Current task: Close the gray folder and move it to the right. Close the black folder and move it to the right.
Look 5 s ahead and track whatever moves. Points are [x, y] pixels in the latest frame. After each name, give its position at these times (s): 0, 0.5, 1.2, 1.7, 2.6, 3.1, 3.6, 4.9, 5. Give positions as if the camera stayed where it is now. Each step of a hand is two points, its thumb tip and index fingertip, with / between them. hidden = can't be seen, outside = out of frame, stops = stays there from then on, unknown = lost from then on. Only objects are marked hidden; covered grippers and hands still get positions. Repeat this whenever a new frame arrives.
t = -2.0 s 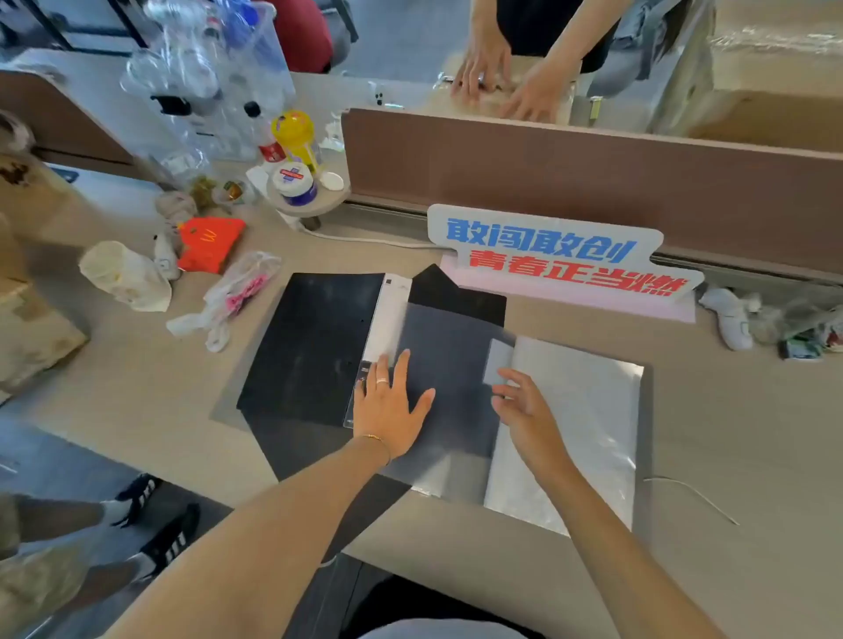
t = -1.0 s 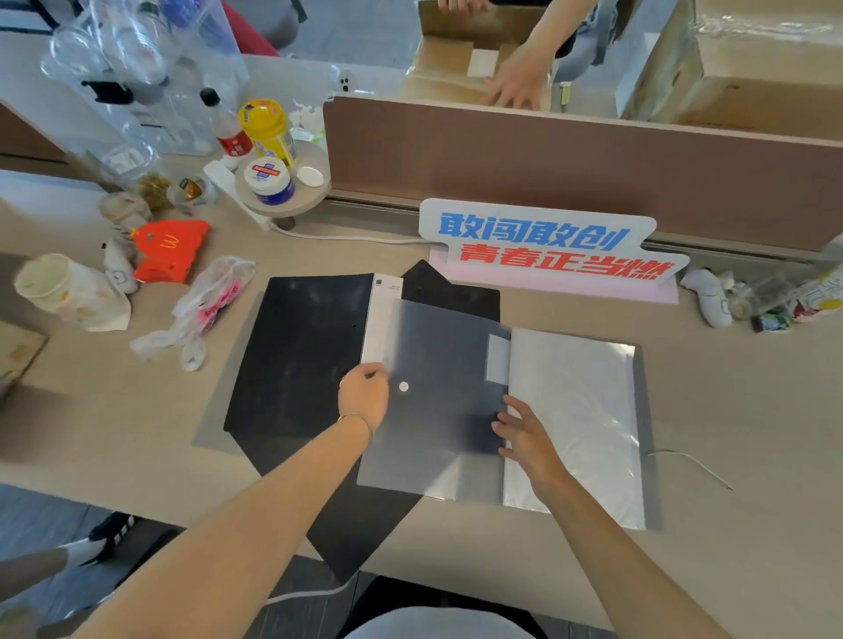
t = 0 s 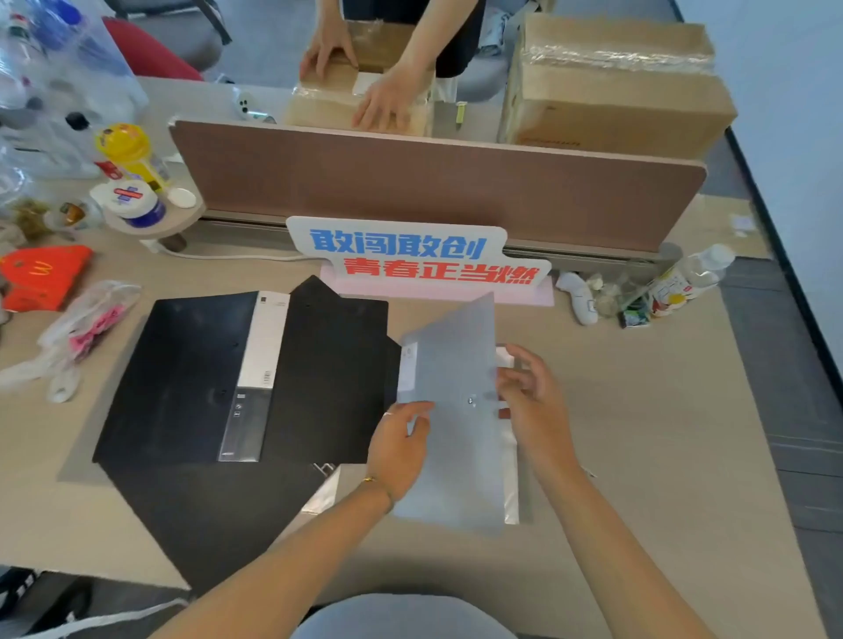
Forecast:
gray translucent folder: [454, 424] [463, 431] [551, 451] [609, 469] [618, 460] stops
black folder with white spine: [253, 378] [253, 378] [253, 378] [253, 378] [253, 378] [253, 378] [267, 382] [152, 369] [125, 371]
left hand: [422, 416]/[436, 406] [412, 417]/[402, 404] [499, 427]/[495, 417] [561, 449]/[561, 442] [396, 384]/[398, 358] [225, 399]/[222, 379] [233, 408]/[220, 386] outside outside
right hand: [499, 379]/[504, 351] [512, 433]/[522, 404] [620, 451]/[644, 426] [662, 477]/[677, 440] [484, 383]/[489, 338] [313, 384]/[318, 348] [359, 396]/[380, 370] [225, 355]/[207, 349] [212, 347]/[185, 343]

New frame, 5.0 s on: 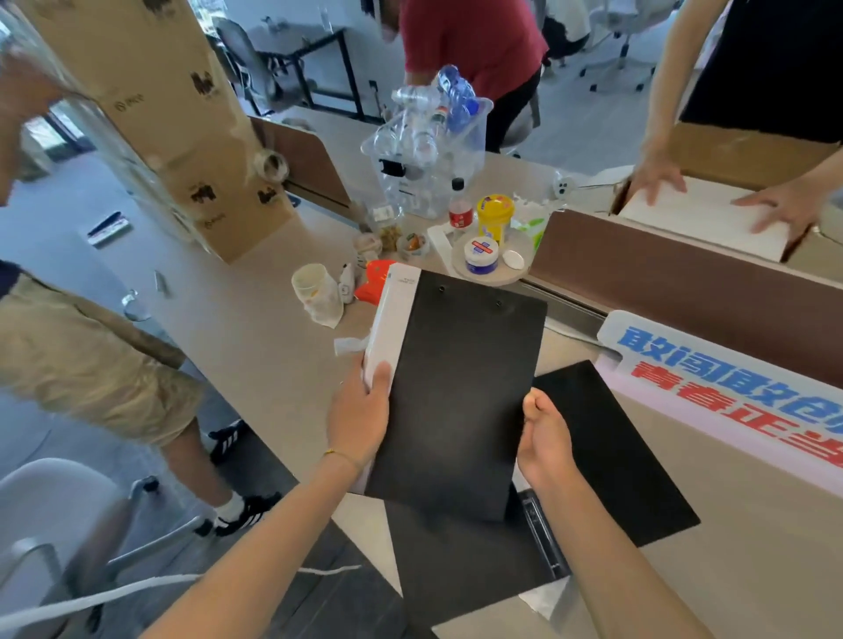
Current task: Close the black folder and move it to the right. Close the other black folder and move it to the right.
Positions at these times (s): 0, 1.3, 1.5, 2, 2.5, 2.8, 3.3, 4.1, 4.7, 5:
black folder with white spine: [450, 391] [807, 574] outside outside outside outside outside stops
black folder with white spine: [533, 507] [533, 507] [533, 507] [533, 507] [533, 507] [533, 507] [533, 507] [533, 507] [517, 475] [520, 474]
left hand: [380, 362]/[372, 350] [706, 503]/[687, 472] [819, 593]/[806, 579] outside outside outside [787, 624]/[786, 574] [485, 470]/[477, 443] [488, 407]/[486, 390] [487, 404]/[485, 386]
right hand: [523, 404]/[505, 391] outside outside outside outside outside outside [591, 523]/[594, 478] [581, 581]/[581, 544] [584, 574]/[583, 542]

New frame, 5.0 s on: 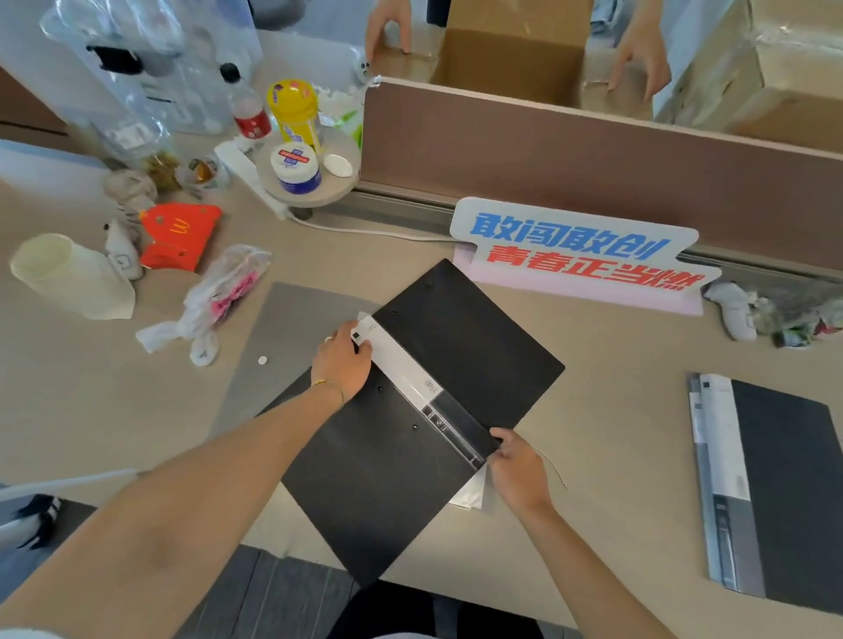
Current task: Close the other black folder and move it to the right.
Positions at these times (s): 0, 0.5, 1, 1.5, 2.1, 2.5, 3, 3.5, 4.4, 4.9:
black folder with white spine: [419, 398] [429, 367] [425, 376] [415, 385] [363, 400] [429, 381] [620, 395] [745, 483] [733, 489] [751, 460]
left hand: [364, 343]/[355, 324] [350, 296]/[343, 275] [393, 291]/[330, 288] [412, 349]/[337, 315] [327, 431]/[238, 373] [376, 395]/[310, 347] [602, 372]/[576, 322] [744, 457]/[743, 424] [732, 458]/[725, 430] [652, 414]/[645, 377]
right hand: [500, 459]/[491, 431] [526, 384]/[526, 363] [517, 347]/[521, 330] [509, 336]/[487, 361] [401, 362]/[393, 347] [502, 315]/[498, 301] [748, 379]/[755, 350] outside outside [732, 434]/[739, 386]

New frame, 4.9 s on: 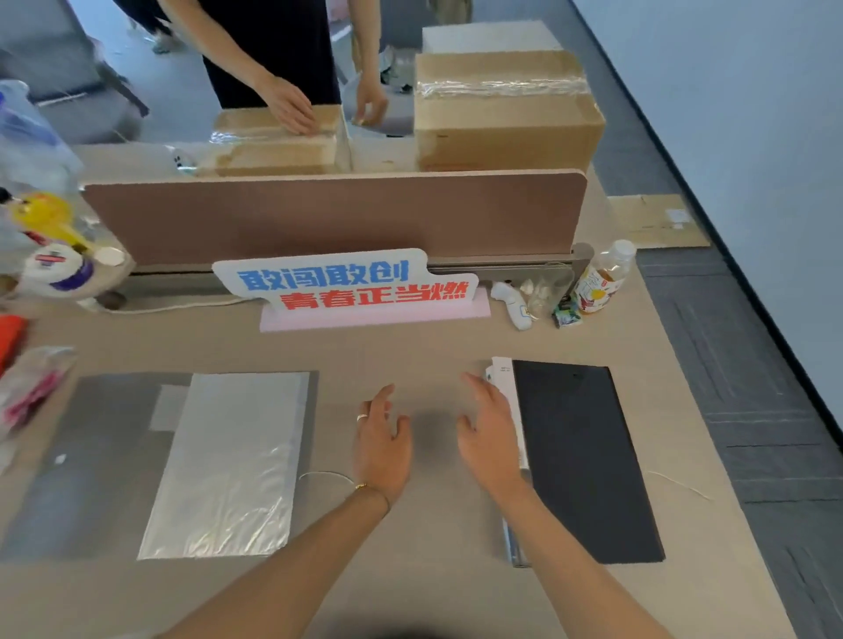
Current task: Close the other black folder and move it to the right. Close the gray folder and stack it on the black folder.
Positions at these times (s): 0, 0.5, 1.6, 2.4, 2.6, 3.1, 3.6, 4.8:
gray translucent folder: [169, 464] [169, 464] [205, 461] [216, 464] [209, 464] [233, 462] [247, 459] [268, 451]
left hand: [399, 418]/[394, 385] [187, 448]/[175, 422] [39, 492]/[33, 486] [56, 479]/[89, 481] [44, 477]/[57, 482] [160, 442]/[175, 433] [248, 464]/[247, 443] [180, 423]/[186, 423]
right hand: [465, 419]/[464, 375] [272, 444]/[259, 400] [184, 483]/[194, 451] [182, 486]/[199, 446] [185, 485]/[204, 446] [225, 432]/[226, 402] [268, 449]/[266, 414] [324, 451]/[327, 422]

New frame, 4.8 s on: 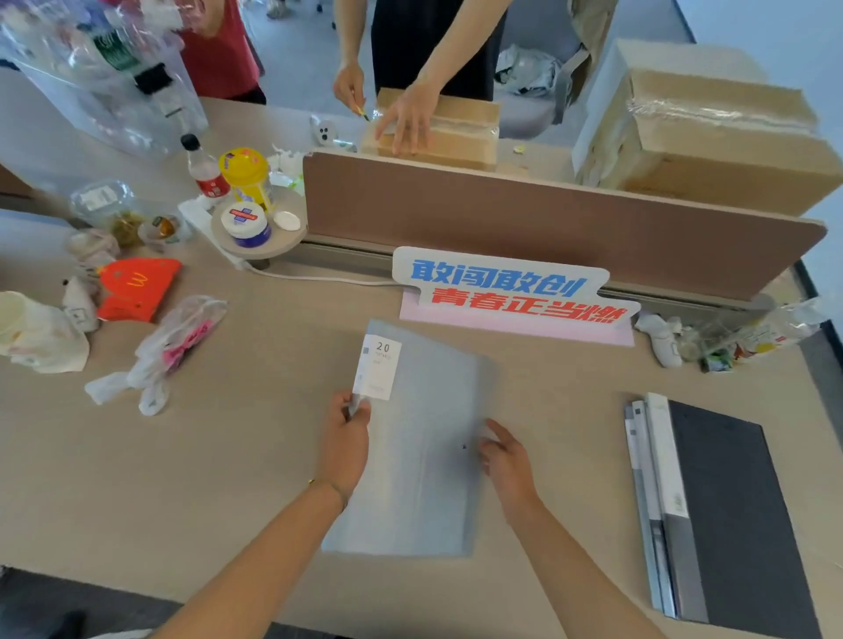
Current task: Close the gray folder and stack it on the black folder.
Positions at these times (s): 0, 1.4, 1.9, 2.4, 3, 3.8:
gray translucent folder: [641, 507] hidden hidden hidden [787, 382] hidden
black folder with white spine: [731, 516] [731, 516] [731, 516] outside [824, 411] [655, 348]
gray translucent folder: [408, 441] [725, 524] [726, 523] [787, 503] [778, 458] [587, 409]
left hand: [363, 403]/[367, 404] [675, 489]/[657, 465] [687, 461]/[651, 458] [781, 469]/[764, 437] [718, 453]/[706, 421] [557, 371]/[540, 364]
right hand: [482, 456]/[480, 426] [784, 522]/[779, 500] [789, 516]/[788, 491] [842, 497]/[819, 488] outside [650, 384]/[644, 371]

